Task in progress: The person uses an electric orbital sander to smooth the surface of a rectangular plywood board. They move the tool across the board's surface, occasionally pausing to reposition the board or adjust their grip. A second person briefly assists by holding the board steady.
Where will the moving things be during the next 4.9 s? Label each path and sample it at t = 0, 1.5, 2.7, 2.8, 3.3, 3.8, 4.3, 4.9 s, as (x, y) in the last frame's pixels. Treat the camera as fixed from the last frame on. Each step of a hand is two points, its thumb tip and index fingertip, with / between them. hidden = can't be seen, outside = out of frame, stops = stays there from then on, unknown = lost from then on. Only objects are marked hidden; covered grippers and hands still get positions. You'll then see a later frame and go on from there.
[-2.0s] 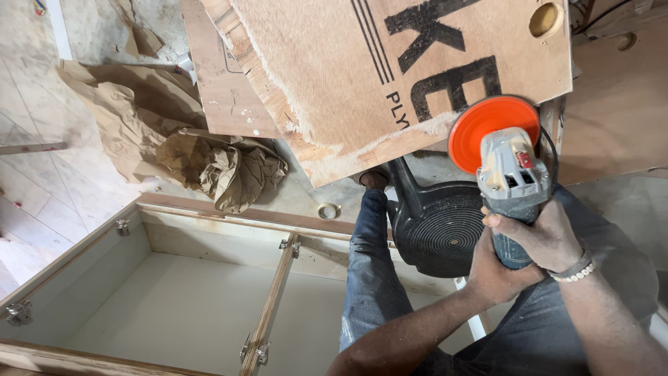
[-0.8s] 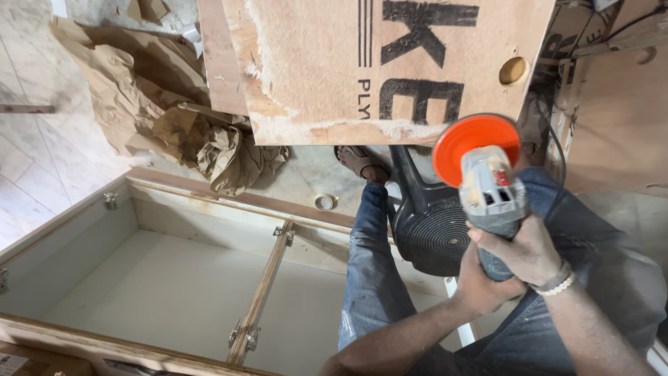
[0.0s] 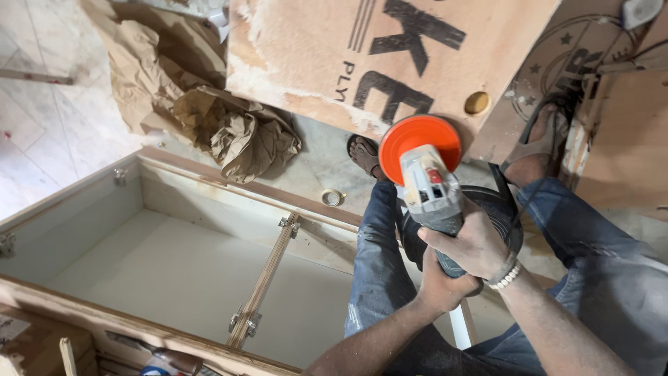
electric sander with orange disc: (429, 190) (429, 189) (338, 198) (337, 191) (386, 163) (429, 148) (459, 139) (527, 110)
left hand: (483, 275)/(474, 250) (489, 261)/(475, 237) (409, 259)/(402, 235) (409, 253)/(402, 229) (446, 241)/(429, 207) (480, 238)/(461, 204) (502, 238)/(480, 201) (541, 223)/(508, 180)
right hand: (426, 236)/(432, 206) (431, 235)/(431, 213) (341, 240)/(340, 211) (340, 236)/(337, 206) (385, 210)/(385, 186) (423, 198)/(423, 180) (448, 186)/(447, 167) (500, 155)/(497, 136)

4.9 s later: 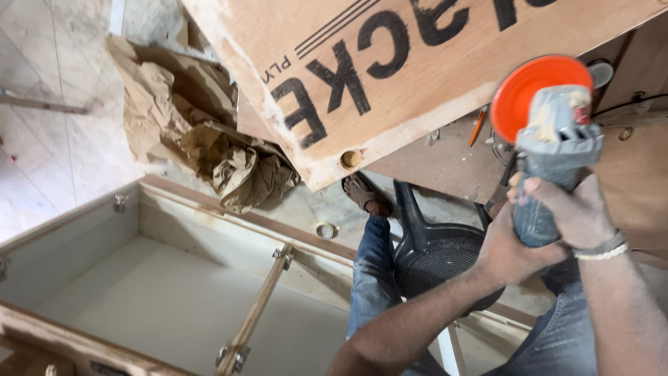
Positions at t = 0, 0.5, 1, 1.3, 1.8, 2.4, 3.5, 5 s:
electric sander with orange disc: (553, 141) (424, 191) (472, 174) (488, 169) (530, 158) (433, 189) (530, 181) (619, 224)
rectangular plywood board with black lettering: (397, 57) (397, 57) (397, 57) (397, 57) (397, 57) (397, 57) (397, 57) (397, 37)
left hand: (569, 249)/(534, 207) (477, 269)/(466, 244) (515, 260)/(504, 234) (528, 258)/(515, 230) (555, 255)/(538, 230) (479, 272)/(469, 253) (540, 276)/(530, 250) (408, 132)/(408, 136)
right hand: (528, 182)/(524, 165) (422, 233)/(424, 206) (463, 217)/(463, 199) (475, 209)/(478, 192) (510, 197)/(511, 182) (431, 229)/(435, 206) (507, 220)/(511, 200) (587, 256)/(590, 235)

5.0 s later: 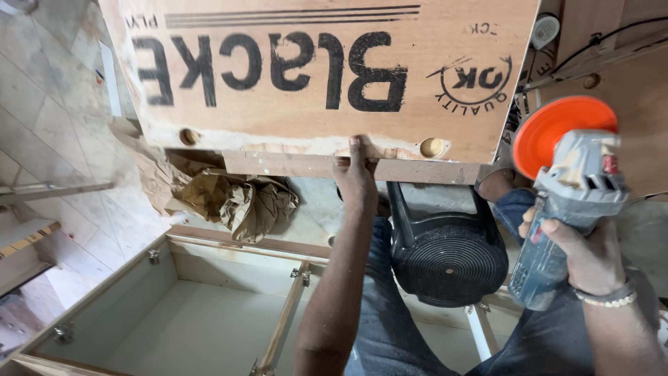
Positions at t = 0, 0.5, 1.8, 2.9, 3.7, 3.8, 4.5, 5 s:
electric sander with orange disc: (572, 186) (478, 206) (390, 213) (401, 219) (404, 214) (414, 209) (478, 180) (435, 193)
rectangular plywood board with black lettering: (324, 57) (373, 77) (395, 88) stops
left hand: (353, 142)/(359, 144) (329, 183)/(342, 183) (438, 288)/(418, 259) (455, 293)/(432, 257) (457, 286)/(436, 252) (466, 286)/(444, 250) (514, 273)/(488, 235) (493, 276)/(478, 241)
right hand: (546, 225)/(549, 202) (460, 250)/(460, 214) (391, 252)/(390, 234) (405, 261)/(403, 243) (404, 256)/(404, 238) (412, 251)/(411, 235) (464, 221)/(462, 205) (430, 240)/(433, 217)

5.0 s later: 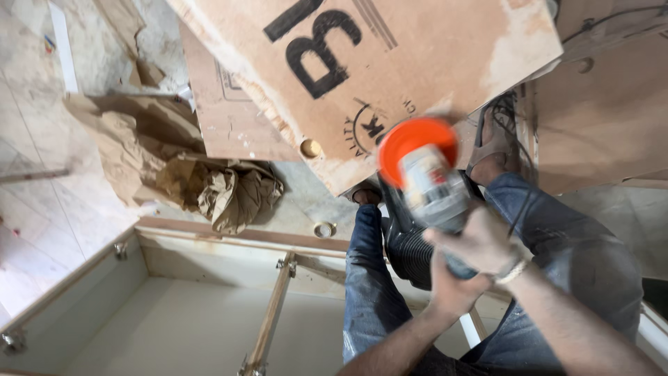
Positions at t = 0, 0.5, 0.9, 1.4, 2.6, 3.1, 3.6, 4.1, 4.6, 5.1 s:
electric sander with orange disc: (430, 190) (456, 181) (519, 152) (607, 132) outside outside outside (457, 268) (335, 255) (375, 263)
rectangular plywood board with black lettering: (376, 63) (376, 63) (376, 63) (331, 32) (385, 130) stops
left hand: (491, 274)/(474, 238) (503, 265)/(483, 231) (539, 253)/(509, 220) (425, 174)/(402, 123) (575, 331)/(554, 268) (576, 359)/(573, 286) outside/(570, 360) (457, 367)/(436, 297) (373, 345)/(366, 303) (412, 353)/(399, 307)
right hand: (427, 239)/(428, 215) (448, 223)/(446, 209) (501, 195)/(500, 166) (614, 156)/(582, 145) outside outside outside (438, 308)/(435, 274) (331, 292)/(332, 277) (375, 302)/(375, 285)

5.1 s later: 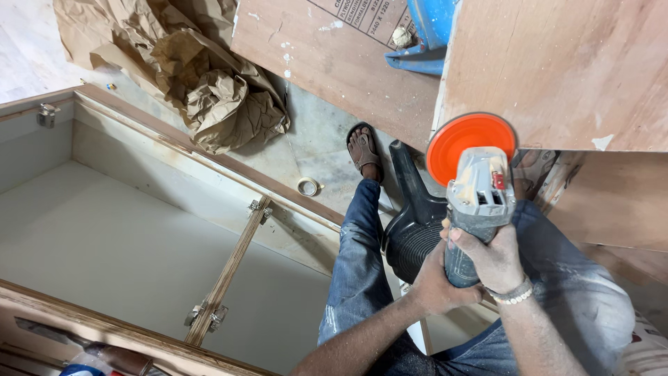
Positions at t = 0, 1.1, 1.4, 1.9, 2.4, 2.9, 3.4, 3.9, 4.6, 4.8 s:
electric sander with orange disc: (478, 193) (529, 189) (549, 195) (589, 203) (624, 214) (550, 198) (610, 221) (667, 261) (564, 191) (478, 150)
rectangular plywood board with black lettering: (564, 63) (564, 63) (564, 63) (564, 63) (564, 63) (564, 63) (564, 63) (544, 2) (504, 13) (504, 13)
left hand: (484, 294)/(473, 248) (523, 291)/(513, 245) (535, 295)/(525, 249) (553, 300)/(541, 256) (569, 304)/(560, 259) (537, 292)/(529, 263) (568, 308)/(560, 271) (484, 137)/(485, 144) (468, 225)/(472, 201) (498, 254)/(469, 196)
right hand: (455, 232)/(456, 217) (503, 224)/(502, 211) (521, 227)/(522, 212) (559, 229)/(562, 209) (596, 237)/(598, 217) (534, 228)/(531, 216) (591, 243)/(594, 228) (640, 273)/(641, 243) (535, 225)/(534, 188) (460, 190)/(459, 166)

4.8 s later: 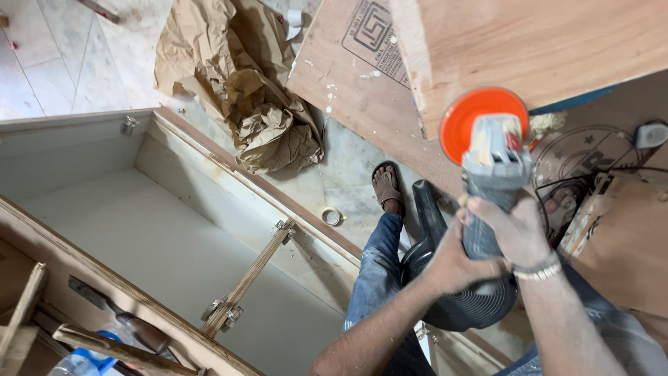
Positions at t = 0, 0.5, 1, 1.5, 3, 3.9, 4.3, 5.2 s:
electric sander with orange disc: (493, 167) (457, 151) (469, 147) (501, 153) (498, 162) (544, 179) (553, 185) (591, 201)
left hand: (507, 268)/(482, 212) (484, 239)/(466, 198) (497, 238)/(476, 195) (530, 247)/(505, 203) (519, 257)/(513, 224) (544, 275)/(531, 235) (547, 279)/(535, 238) (571, 293)/(559, 249)
right hand: (473, 202)/(474, 181) (446, 188)/(446, 177) (459, 187)/(459, 171) (487, 193)/(486, 170) (481, 200)/(487, 182) (521, 214)/(524, 203) (530, 217)/(529, 207) (565, 227)/(566, 214)

